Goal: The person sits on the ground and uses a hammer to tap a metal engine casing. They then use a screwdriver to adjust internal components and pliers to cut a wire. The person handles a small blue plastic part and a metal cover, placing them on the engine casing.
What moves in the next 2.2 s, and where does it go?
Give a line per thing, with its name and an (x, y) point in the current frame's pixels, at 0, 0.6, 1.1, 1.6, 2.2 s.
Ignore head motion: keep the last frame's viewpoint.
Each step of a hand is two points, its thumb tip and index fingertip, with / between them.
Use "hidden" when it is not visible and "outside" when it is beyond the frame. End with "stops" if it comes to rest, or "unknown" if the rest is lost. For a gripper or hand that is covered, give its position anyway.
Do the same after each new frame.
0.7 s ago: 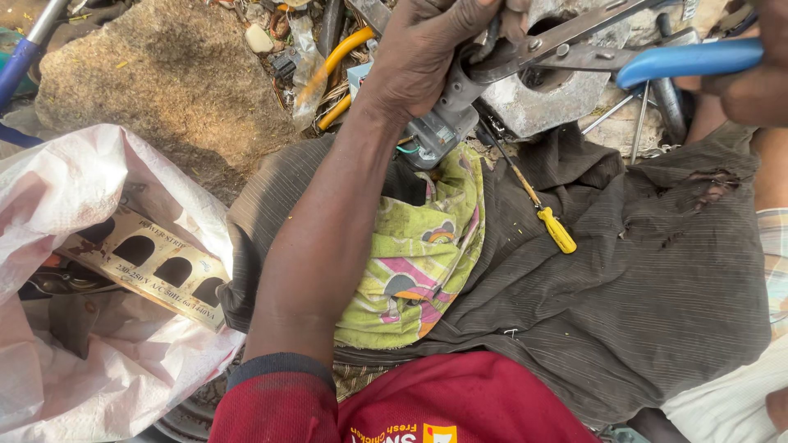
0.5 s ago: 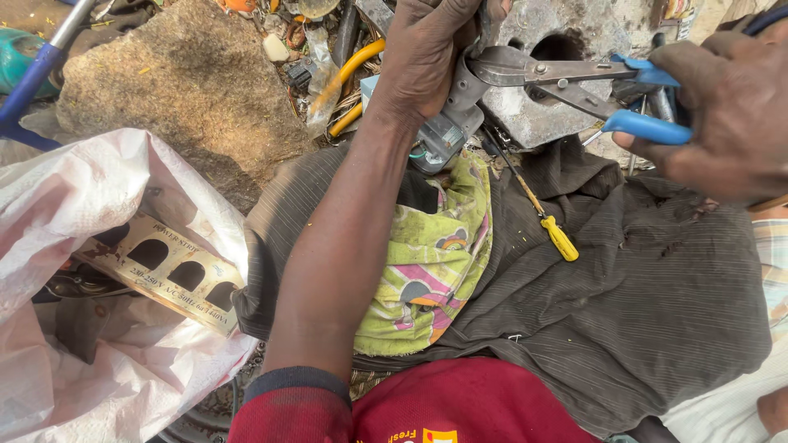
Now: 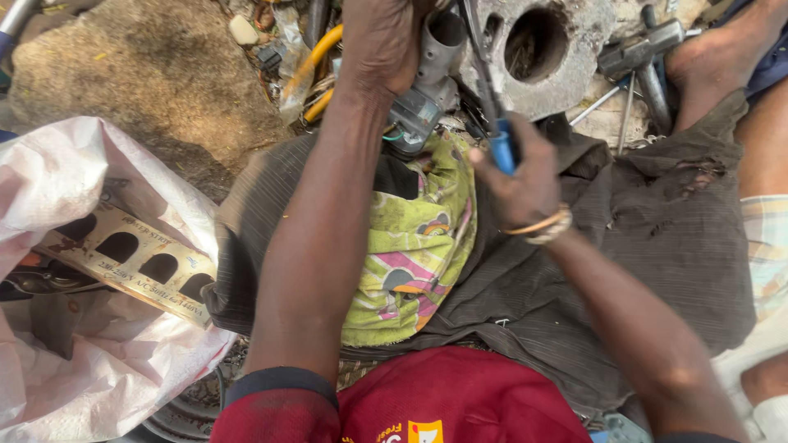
blue-handled metal snips: (491, 101) (549, 174) (583, 196) (597, 163) (632, 166)
grey metal cover with tubular neck: (447, 85) (468, 78) stops
small dark wire piece: outside outside (69, 226) outside hidden
right hand: (463, 157)/(488, 127) (523, 207)/(565, 162) (556, 232)/(595, 195) (570, 210)/(610, 175) (609, 191)/(607, 180)

